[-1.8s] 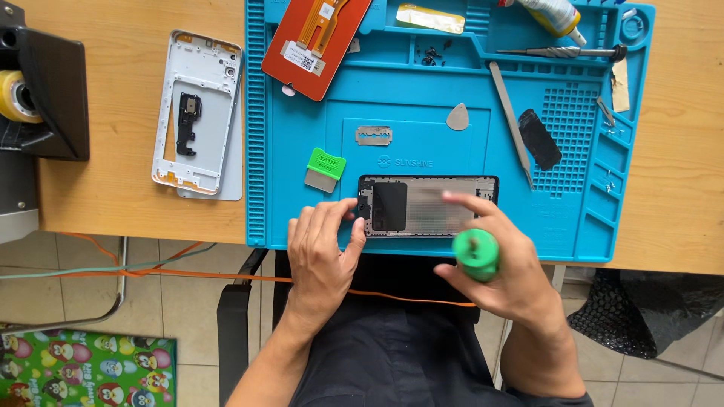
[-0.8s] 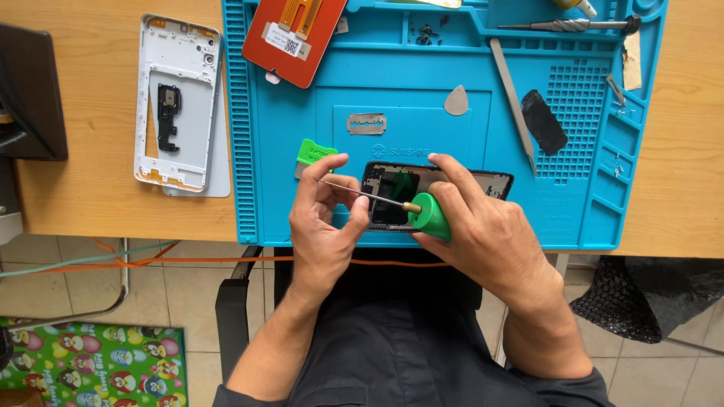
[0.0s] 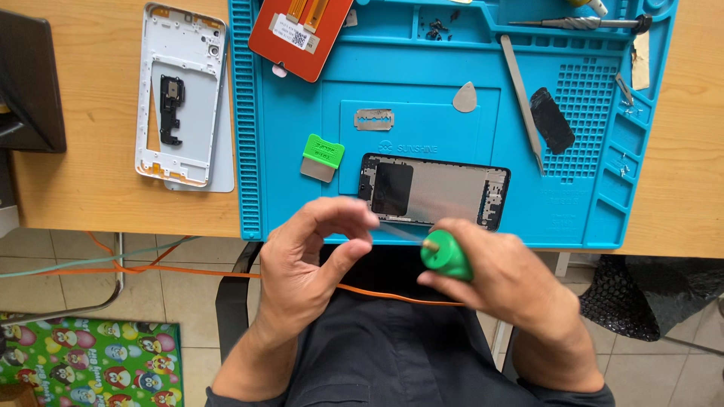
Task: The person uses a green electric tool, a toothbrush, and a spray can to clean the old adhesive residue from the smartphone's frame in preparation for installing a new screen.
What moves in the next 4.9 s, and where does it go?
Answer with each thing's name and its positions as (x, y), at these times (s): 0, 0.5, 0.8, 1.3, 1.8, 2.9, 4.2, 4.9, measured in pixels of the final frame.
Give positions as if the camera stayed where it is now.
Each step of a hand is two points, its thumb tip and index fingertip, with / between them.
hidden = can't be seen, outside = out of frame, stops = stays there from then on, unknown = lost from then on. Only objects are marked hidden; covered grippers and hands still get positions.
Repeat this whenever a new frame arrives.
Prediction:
green electric glue remover tool: (448, 254) (426, 294) (429, 295) (482, 275) (452, 293) (527, 288) (567, 245) (521, 246)
black and silver smartphone frame: (433, 193) (433, 193) (433, 193) (433, 193) (433, 193) (433, 193) (404, 214) (343, 234)
left hand: (367, 251)/(367, 217) (330, 277)/(326, 279) (332, 276)/(327, 280) (186, 253)/(194, 262) (361, 286)/(359, 281) (259, 279)/(256, 272) (400, 241)/(415, 228) (335, 256)/(356, 242)
right hand: (423, 290)/(436, 237) (405, 321)/(419, 284) (408, 323)/(421, 281) (462, 298)/(479, 259) (439, 316)/(444, 275) (513, 315)/(524, 261) (535, 270)/(563, 221) (506, 273)/(519, 231)

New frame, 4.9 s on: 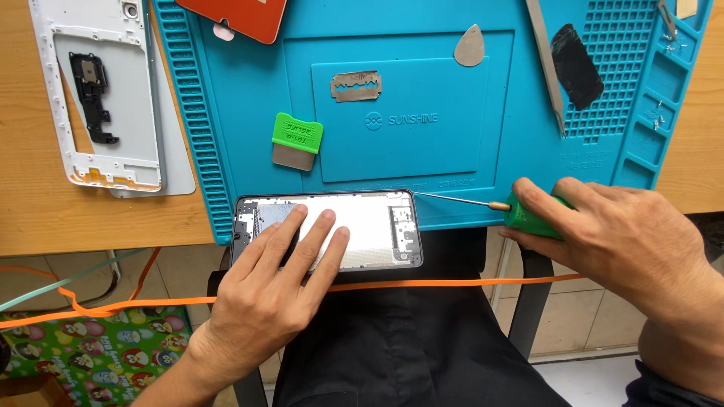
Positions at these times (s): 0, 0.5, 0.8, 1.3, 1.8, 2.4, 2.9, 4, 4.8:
green electric glue remover tool: (534, 216) (538, 215) (533, 211) (511, 202) (491, 200) (491, 200) (479, 194) (415, 201) (429, 188)
black and silver smartphone frame: (328, 232) (329, 231) (328, 231) (328, 230) (325, 232) (347, 230) (350, 229) (349, 229) (346, 280)
left hand: (322, 256)/(346, 236) (323, 255)/(347, 236) (327, 255)/(346, 238) (330, 255)/(346, 238) (328, 254)/(345, 238) (357, 254)/(366, 239) (361, 254)/(369, 241) (354, 267)/(360, 260) (322, 319)/(322, 314)
right hand: (517, 247)/(531, 199) (524, 250)/(535, 198) (518, 242)/(526, 194) (492, 234)/(501, 182) (475, 234)/(482, 181) (478, 240)/(476, 177) (464, 234)/(469, 182) (402, 235)/(414, 184) (418, 225)/(426, 174)

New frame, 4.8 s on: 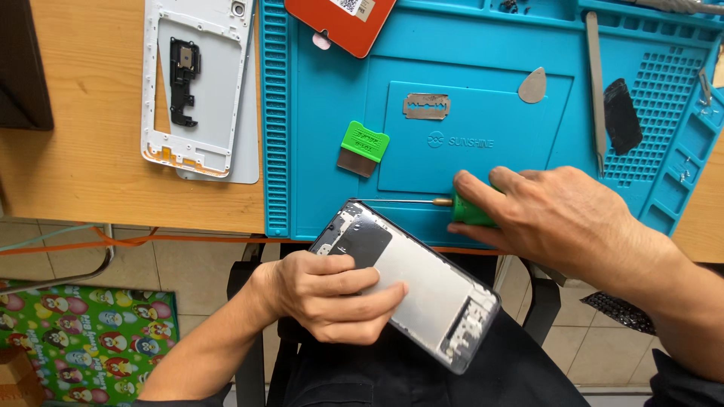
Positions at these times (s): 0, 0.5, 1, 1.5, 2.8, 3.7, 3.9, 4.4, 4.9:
green electric glue remover tool: (473, 209) (561, 231) (564, 234) (556, 241) (501, 224) (622, 255) (603, 302) (534, 297) (566, 309)
black and silver smartphone frame: (405, 285) (425, 304) (423, 300) (421, 301) (422, 297) (466, 268) (458, 198) (477, 209) (477, 209)
left hand: (380, 319)/(373, 315) (410, 308)/(407, 309) (412, 310)/(410, 305) (408, 308)/(406, 305) (408, 308)/(404, 302) (464, 298)/(475, 283) (483, 232)/(494, 222) (501, 277)/(521, 255) (341, 307)/(312, 287)
right hand: (458, 242)/(471, 196) (542, 266)/(562, 214) (546, 267)/(561, 218) (546, 276)/(555, 224) (486, 258)/(495, 211) (606, 282)/(600, 228) (605, 328)/(588, 273) (506, 327)/(517, 276) (546, 341)/(551, 290)

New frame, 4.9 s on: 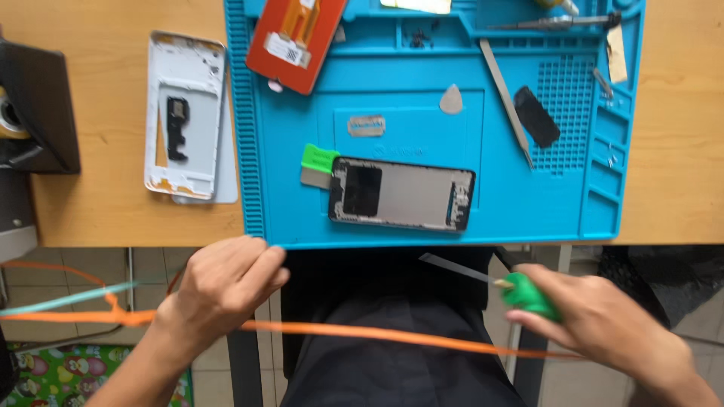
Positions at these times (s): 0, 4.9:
green electric glue remover tool: (529, 296) (392, 296)
left hand: (289, 280)/(272, 272) (438, 351)/(451, 339)

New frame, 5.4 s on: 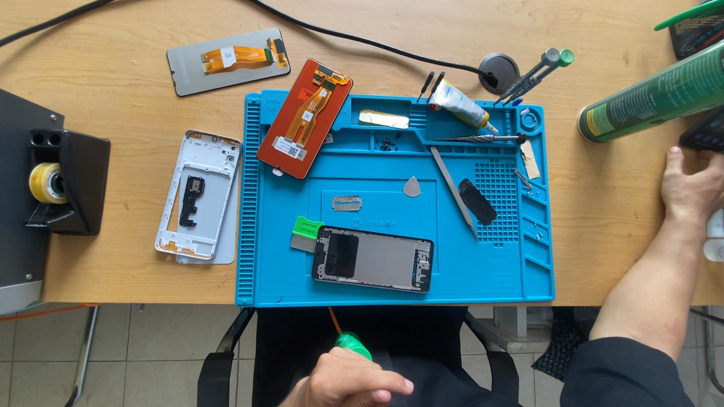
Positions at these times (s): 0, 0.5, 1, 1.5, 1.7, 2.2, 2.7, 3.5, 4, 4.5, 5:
green electric glue remover tool: (353, 347) (358, 344) (359, 345) (362, 344) (384, 335) (401, 338) (387, 348) (371, 363) (408, 374) (382, 371) (426, 351)
left hand: (393, 400)/(407, 388) (396, 396)/(409, 385) (393, 394)/(407, 384) (391, 393)/(408, 384) (402, 400)/(422, 389) (400, 302)/(401, 297) (297, 317)/(307, 324) (305, 361)/(299, 360) (243, 365)/(232, 361) (322, 371)/(318, 373) (327, 359)/(316, 365)

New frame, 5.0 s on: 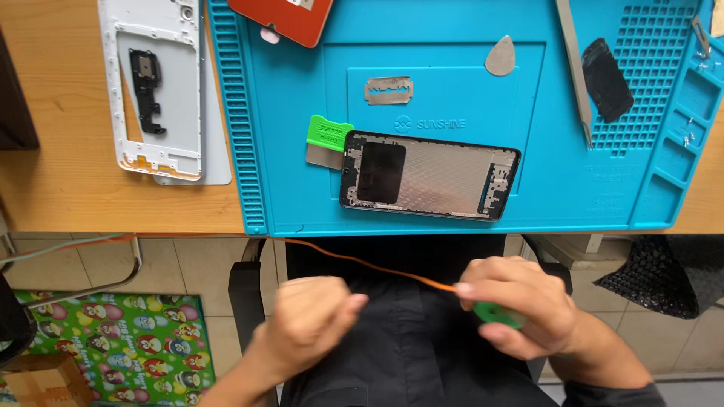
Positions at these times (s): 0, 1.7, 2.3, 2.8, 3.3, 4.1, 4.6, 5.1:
green electric glue remover tool: (498, 314) (678, 347) (515, 316) (531, 262) (611, 209) (599, 195) stops
black and silver smartphone frame: (430, 176) (432, 181) (459, 226) (451, 265) (453, 256) (457, 251) stops
left hand: (361, 306)/(348, 309) (421, 228)/(453, 161) (455, 284)/(433, 190) (430, 253)/(460, 248) (455, 262)/(466, 250) (457, 256)/(471, 248) stops
right hand: (490, 333)/(461, 291) outside (477, 318)/(494, 300) (504, 281)/(506, 247) (570, 239)/(613, 184) (568, 220)/(599, 167) stops

